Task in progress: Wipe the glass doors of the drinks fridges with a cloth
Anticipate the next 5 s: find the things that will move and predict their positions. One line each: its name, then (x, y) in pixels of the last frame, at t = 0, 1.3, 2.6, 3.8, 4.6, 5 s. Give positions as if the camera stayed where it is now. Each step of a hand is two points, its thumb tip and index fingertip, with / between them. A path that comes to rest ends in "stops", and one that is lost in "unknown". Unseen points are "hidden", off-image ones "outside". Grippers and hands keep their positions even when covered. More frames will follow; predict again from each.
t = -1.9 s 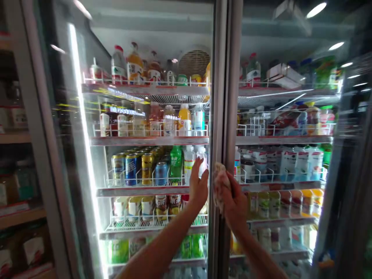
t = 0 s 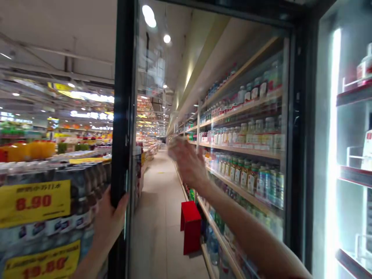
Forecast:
crumpled pale cloth: (177, 147) hidden (173, 165) (276, 156) (179, 162) (176, 135)
black-framed glass fridge door: (209, 163) (210, 174) (212, 175) (211, 184) (218, 177) (209, 176)
left hand: (128, 190)/(118, 182) (161, 190)/(156, 172) (162, 203)/(155, 183) (162, 215)/(156, 194) (186, 177)/(182, 154) (194, 159)/(192, 139)

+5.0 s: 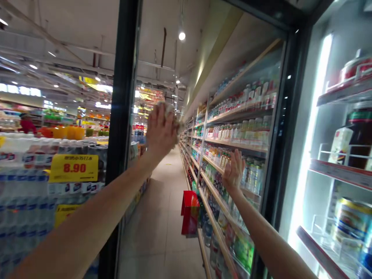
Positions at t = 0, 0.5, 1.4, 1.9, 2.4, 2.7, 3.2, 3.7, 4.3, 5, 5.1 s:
crumpled pale cloth: (170, 119) (187, 122) (182, 144) (186, 191) (163, 150) (185, 189) (174, 145) (189, 152) (181, 172) (250, 185) (223, 180)
black-framed glass fridge door: (203, 163) (202, 163) (202, 165) (201, 168) (199, 163) (201, 165) (201, 165) (202, 165) (199, 161) (199, 170) (201, 170)
left hand: (182, 138)/(181, 124) (195, 141)/(197, 128) (179, 159)/(186, 146) (176, 189)/(187, 180) (166, 167)/(172, 153) (174, 186)/(187, 177) (174, 167)/(180, 152) (177, 170)/(179, 151) (166, 171)/(162, 154) (166, 192)/(164, 177) (166, 192)/(164, 177)
right hand: (229, 165)/(230, 152) (230, 166)/(231, 153) (230, 166)/(232, 154) (229, 166)/(230, 155) (229, 166)/(229, 154) (229, 166)/(229, 155) (229, 166)/(229, 155) (177, 166)/(182, 149) (193, 181)/(191, 167) (232, 187)/(244, 179) (215, 190)/(222, 179)

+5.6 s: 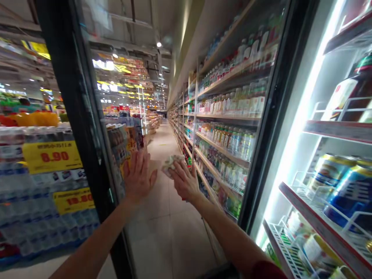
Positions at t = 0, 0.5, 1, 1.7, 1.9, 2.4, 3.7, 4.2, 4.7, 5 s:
crumpled pale cloth: (173, 166) (175, 175) (175, 183) (216, 165) (208, 170) (228, 167) (230, 152) (247, 155) (233, 146) (223, 152)
black-framed glass fridge door: (187, 141) (181, 147) (181, 147) (183, 146) (184, 143) (186, 140) stops
left hand: (156, 170)/(149, 154) (156, 175)/(149, 158) (157, 189)/(152, 173) (157, 188)/(151, 173) (157, 189)/(152, 173) (155, 188)/(152, 175) stops
right hand: (188, 170)/(184, 159) (188, 179)/(182, 170) (182, 189)/(176, 181) (203, 177)/(209, 165) (202, 183)/(203, 172) (213, 179)/(216, 167) (213, 163)/(218, 151) (230, 161)/(238, 151) (221, 158)/(227, 147) (216, 163)/(217, 152)

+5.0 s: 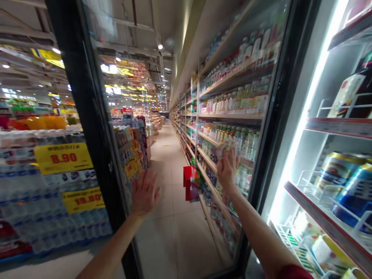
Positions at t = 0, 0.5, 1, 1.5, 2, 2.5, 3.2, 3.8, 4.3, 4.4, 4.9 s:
crumpled pale cloth: (227, 152) (226, 138) (222, 123) (180, 131) (170, 100) (189, 115) (133, 55) (189, 124) (191, 127) (162, 79) (148, 74)
black-framed glass fridge door: (191, 143) (191, 142) (191, 139) (194, 136) (198, 136) (197, 137) (194, 137) (191, 139) stops
left hand: (159, 187)/(157, 175) (158, 186)/(157, 174) (157, 186)/(156, 176) (194, 151)/(188, 131) (177, 118)/(171, 98) (182, 123)/(186, 105) (155, 88)/(154, 63) (178, 122)/(190, 112) (183, 126)/(195, 117) (175, 106)/(182, 91) (166, 105)/(170, 88)
right hand: (220, 163)/(221, 152) (218, 152)/(218, 141) (210, 140)/(211, 126) (186, 153)/(179, 140) (221, 134)/(225, 120) stops

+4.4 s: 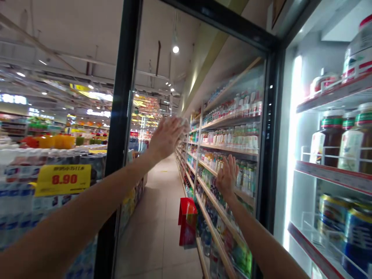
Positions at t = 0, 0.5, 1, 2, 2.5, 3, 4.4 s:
crumpled pale cloth: (178, 127) (170, 124) (197, 161) (181, 143) (186, 161) (224, 159) (236, 159)
left hand: (186, 146)/(191, 135) (179, 145)/(183, 133) (188, 166)/(198, 158) (181, 162)/(189, 153) (178, 176)/(184, 155) (170, 166)/(172, 150) (168, 171)/(172, 155)
right hand: (222, 170)/(223, 157) (221, 169)/(224, 157) (222, 169)/(224, 157) (222, 169)/(224, 158) (180, 175)/(183, 158) (224, 166)/(222, 155) (224, 164)/(230, 152)

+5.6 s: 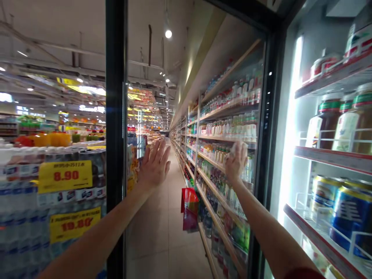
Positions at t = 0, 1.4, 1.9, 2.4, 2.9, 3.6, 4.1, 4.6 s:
crumpled pale cloth: (238, 152) (205, 166) (212, 165) (236, 156) (242, 160) (214, 167) (233, 159) (229, 161)
left hand: (168, 162)/(171, 146) (171, 174)/(175, 160) (171, 174)/(175, 160) (171, 175)/(175, 160) (170, 174)/(175, 161) (170, 176)/(174, 162) (171, 180)/(174, 167) (171, 180)/(174, 167)
right hand: (224, 157)/(229, 146) (208, 171)/(207, 160) (214, 172)/(212, 161) (223, 164)/(227, 153) (227, 164)/(233, 154) (211, 176)/(210, 165) (221, 169)/(224, 157) (218, 172)/(220, 161)

